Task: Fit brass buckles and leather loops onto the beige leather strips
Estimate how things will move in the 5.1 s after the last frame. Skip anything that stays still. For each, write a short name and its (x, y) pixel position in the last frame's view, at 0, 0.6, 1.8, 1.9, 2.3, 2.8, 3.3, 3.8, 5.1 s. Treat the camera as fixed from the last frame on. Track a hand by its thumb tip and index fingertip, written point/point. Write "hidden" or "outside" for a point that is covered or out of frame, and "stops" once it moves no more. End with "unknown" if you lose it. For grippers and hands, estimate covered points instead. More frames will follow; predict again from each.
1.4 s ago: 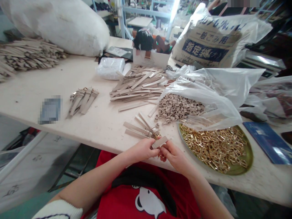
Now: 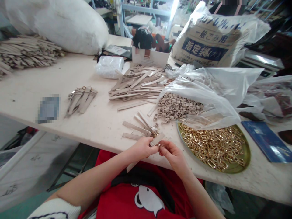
beige leather strip: (154, 142) (159, 148) (161, 150) (160, 150) (162, 151) (161, 141) (150, 127) (153, 130) (154, 144)
brass buckle: (159, 146) (157, 149) (158, 149) (158, 150) (157, 151) (156, 141) hidden hidden (156, 145)
small beige leather loop: hidden hidden hidden hidden hidden hidden hidden (161, 127) (159, 150)
left hand: (159, 148)/(158, 149) (159, 152)/(159, 153) (159, 153)/(159, 156) (158, 153)/(158, 155) (162, 155)/(155, 157) (159, 145)/(154, 148) (149, 130)/(149, 133) (152, 131)/(151, 135) (155, 146)/(152, 142)
right hand: (160, 147)/(158, 143) (161, 148)/(160, 148) (164, 147)/(162, 150) (163, 148)/(162, 150) (161, 151)/(164, 154) (158, 142)/(161, 144) (158, 124)/(156, 125) (161, 129)/(159, 133) (159, 143)/(157, 145)

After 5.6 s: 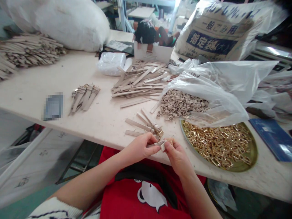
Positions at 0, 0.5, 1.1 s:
brass buckle: (169, 141) (174, 146) (171, 147)

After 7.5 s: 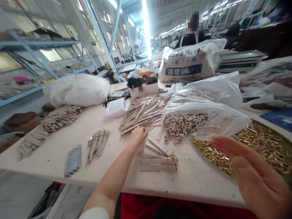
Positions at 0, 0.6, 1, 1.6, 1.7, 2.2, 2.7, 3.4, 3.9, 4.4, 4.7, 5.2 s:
beige leather strip: (142, 144) (175, 195) (179, 200) (175, 187) (170, 180) (173, 186) (169, 183) (168, 190) (170, 183) (171, 181) (170, 181) (171, 191)
brass buckle: hidden hidden hidden hidden hidden (201, 147) (193, 153) hidden hidden hidden hidden hidden
small beige leather loop: hidden hidden hidden hidden hidden hidden hidden (179, 140) (185, 155) (187, 156) (184, 155) (180, 160)
left hand: (147, 132)/(145, 132) (183, 186)/(183, 187) (180, 177)/(185, 172) (179, 171)/(183, 168) (176, 166)/(182, 168) (178, 176)/(181, 175) (175, 174)/(177, 171) (173, 178)/(177, 169) (176, 172)/(179, 173) (176, 172)/(179, 176) (175, 171)/(178, 176) (176, 176)/(179, 175)
right hand: (226, 162)/(213, 147) (181, 165)/(181, 171) (204, 149)/(201, 146) (208, 144)/(212, 145) (208, 144)/(212, 145) (204, 148)/(208, 151) (193, 151)/(191, 148) (181, 142)/(181, 144) (185, 152)/(182, 151) (187, 153)/(184, 152) (186, 154)/(182, 154) (182, 160)/(179, 165)

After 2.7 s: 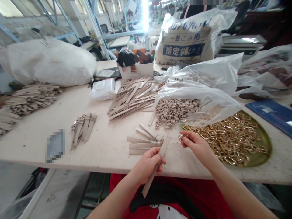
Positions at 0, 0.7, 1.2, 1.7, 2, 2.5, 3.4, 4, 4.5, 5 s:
beige leather strip: (156, 166) (155, 172) (157, 166) (158, 164) (157, 164) (158, 172) (144, 139) (146, 165) (156, 181) (162, 163)
small beige leather loop: hidden (169, 126) (174, 141) (176, 141) (173, 141) (169, 145) (171, 152) (174, 149) (177, 150) (168, 157)
left hand: (163, 158)/(165, 155) (161, 162)/(165, 153) (164, 157)/(167, 157) (164, 156)/(166, 159) (163, 155)/(165, 159) (163, 160)/(167, 159) (139, 132)/(136, 129) (163, 153)/(161, 154) (174, 165)/(174, 159) (170, 156)/(170, 151)
right hand: (182, 137)/(180, 133) (171, 128)/(171, 130) (175, 137)/(172, 136) (177, 138)/(174, 137) (176, 140)/(171, 139) (171, 145)/(168, 149) (171, 144)/(165, 149) (177, 147)/(168, 145) (182, 145)/(176, 150) (183, 141)/(183, 142)

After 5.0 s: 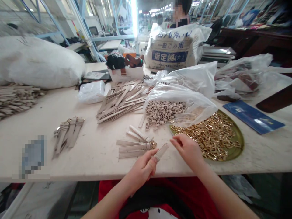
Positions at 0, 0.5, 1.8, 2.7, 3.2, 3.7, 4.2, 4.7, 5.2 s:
beige leather strip: (151, 165) (151, 170) (153, 160) (158, 165) (159, 160) (159, 159) (160, 160) (161, 158) (146, 160)
brass buckle: hidden hidden (162, 152) (161, 155) (161, 155) (158, 164) (158, 164) (156, 159) hidden
left hand: (158, 157)/(159, 152) (159, 161)/(158, 162) (152, 160)/(154, 168) (157, 166)/(156, 176) (160, 161)/(160, 169) (158, 161)/(159, 168) (159, 163)/(157, 169) (160, 161)/(154, 167) (153, 150)/(152, 155)
right hand: (171, 142)/(171, 142) (183, 133)/(183, 135) (163, 149)/(163, 144) (161, 152)/(159, 149) (163, 151)/(163, 145) (160, 160)/(158, 158) (159, 163)/(158, 160) (161, 161)/(162, 163) (157, 132)/(155, 133)

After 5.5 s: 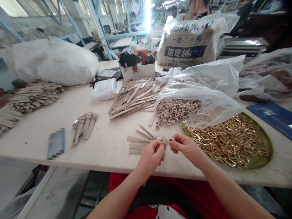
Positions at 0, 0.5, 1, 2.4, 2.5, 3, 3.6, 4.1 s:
beige leather strip: (159, 151) (165, 154) (167, 158) (170, 165) (170, 164) (169, 162) (166, 160) (169, 158)
brass buckle: hidden hidden (165, 158) (180, 157) (181, 156) (180, 158) (178, 151) (179, 149)
small beige leather loop: (171, 141) (174, 149) (173, 154) hidden hidden hidden hidden hidden
left hand: (164, 146)/(163, 151) (166, 155)/(165, 161) (165, 160)/(167, 153) (173, 170)/(176, 165) (174, 169)/(177, 162) (176, 164)/(177, 157) (176, 161)/(174, 156) (173, 160)/(171, 155)
right hand: (169, 141)/(173, 144) (174, 149)/(176, 153) (171, 154)/(171, 155) (173, 154)/(175, 157) (174, 154)/(176, 156) (173, 154)/(175, 155) (172, 147)/(173, 150) (174, 145)/(174, 148)

